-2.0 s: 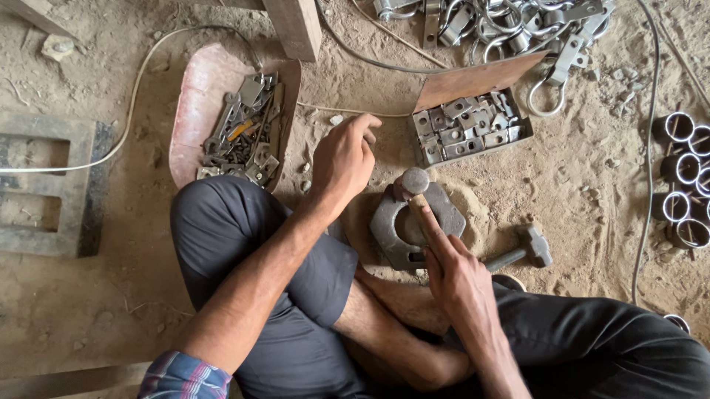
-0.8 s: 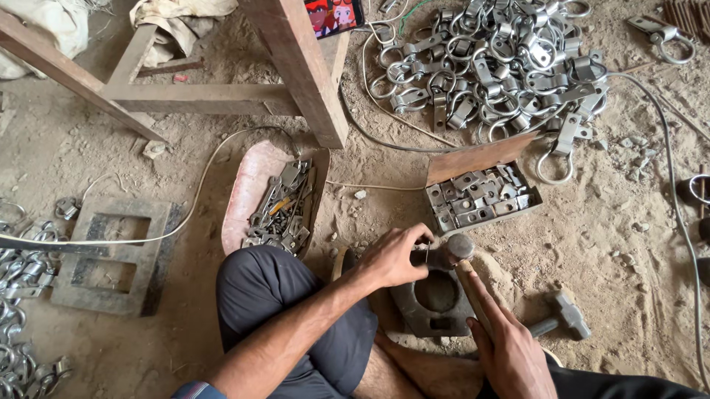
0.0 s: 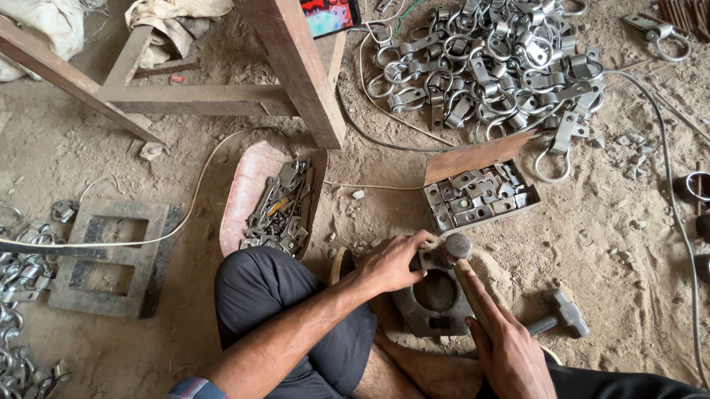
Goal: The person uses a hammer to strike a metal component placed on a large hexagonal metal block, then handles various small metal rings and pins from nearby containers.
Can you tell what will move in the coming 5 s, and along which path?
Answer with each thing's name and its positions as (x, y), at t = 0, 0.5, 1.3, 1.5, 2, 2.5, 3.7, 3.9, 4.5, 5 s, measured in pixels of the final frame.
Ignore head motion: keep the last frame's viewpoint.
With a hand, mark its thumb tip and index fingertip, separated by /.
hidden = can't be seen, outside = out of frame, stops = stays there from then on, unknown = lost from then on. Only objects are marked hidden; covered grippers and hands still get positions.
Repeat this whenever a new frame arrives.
wooden-handled hammer: (464, 269) (463, 270) (466, 271) (468, 273) (469, 272) (466, 271) (446, 268) (467, 265) (477, 275) (485, 272)
left hand: (421, 272)/(427, 239) (425, 273)/(420, 245) (431, 274)/(422, 240) (432, 277)/(424, 244) (431, 274)/(421, 242) (436, 284)/(433, 242) (395, 227)/(408, 216) (405, 258)/(422, 232) (416, 263)/(433, 247) (426, 265)/(422, 258)
right hand: (463, 317)/(469, 265) (462, 321)/(468, 267) (471, 323)/(475, 268) (471, 326)/(475, 266) (470, 324)/(477, 265) (472, 321)/(472, 265) (458, 319)/(456, 266) (473, 321)/(478, 266) (478, 327)/(483, 269) (486, 318)/(495, 274)

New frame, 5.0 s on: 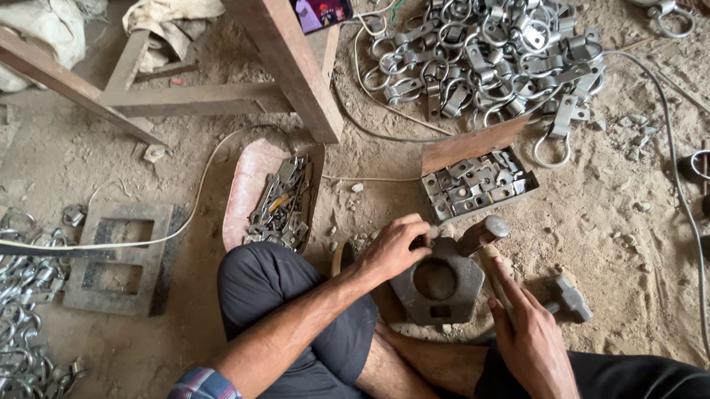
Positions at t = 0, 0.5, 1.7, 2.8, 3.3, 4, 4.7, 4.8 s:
wooden-handled hammer: (490, 256) (487, 258) (476, 246) (446, 256) (457, 251) (444, 250) (463, 249) (461, 248)
small metal plate with hole: (426, 241) (420, 247) (423, 247) (412, 242) (423, 246) (412, 240) (443, 190) (461, 181)
left hand: (431, 251)/(428, 244) (426, 262)/(425, 236) (381, 211)/(389, 207) (398, 246)/(421, 232) (393, 222)/(401, 210) (412, 247)/(416, 218) (444, 200)/(435, 177) (464, 191)/(454, 167)
right hand: (492, 301)/(501, 257) (492, 303)/(503, 263) (479, 295)/(486, 254) (455, 299)/(453, 251) (467, 295)/(469, 255) (455, 294)/(453, 250) (469, 296)/(469, 246) (469, 295)/(469, 247)

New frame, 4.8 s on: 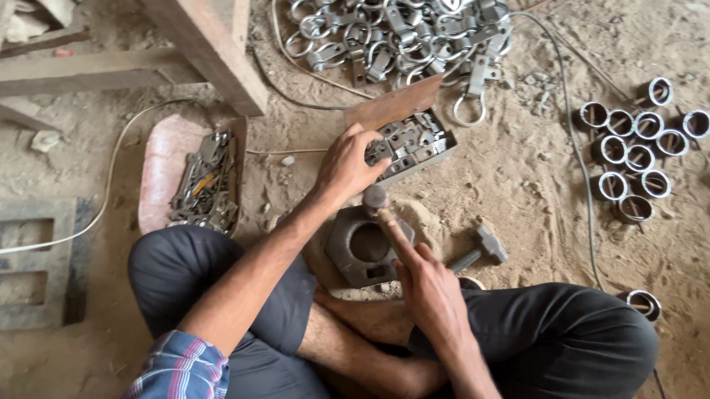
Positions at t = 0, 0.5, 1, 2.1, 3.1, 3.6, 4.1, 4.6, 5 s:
small metal plate with hole: hidden hidden hidden hidden (181, 175) (325, 185) (348, 207) stops
left hand: (389, 162)/(378, 138) (428, 137)/(420, 113) (249, 151)/(243, 129) (219, 223)/(221, 189) (196, 177)/(196, 169) (337, 186)/(336, 178) (362, 228)/(358, 195) (364, 233)/(353, 204) (353, 226)/(350, 198)

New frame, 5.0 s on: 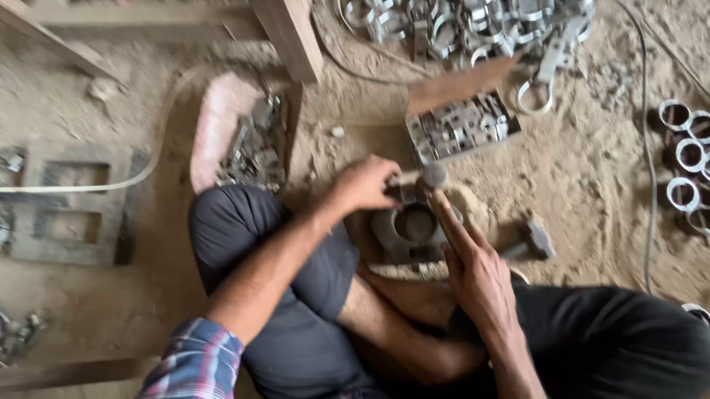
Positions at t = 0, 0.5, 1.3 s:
left hand: (397, 206)/(396, 178) (359, 155)/(373, 148) (361, 165)/(372, 156)

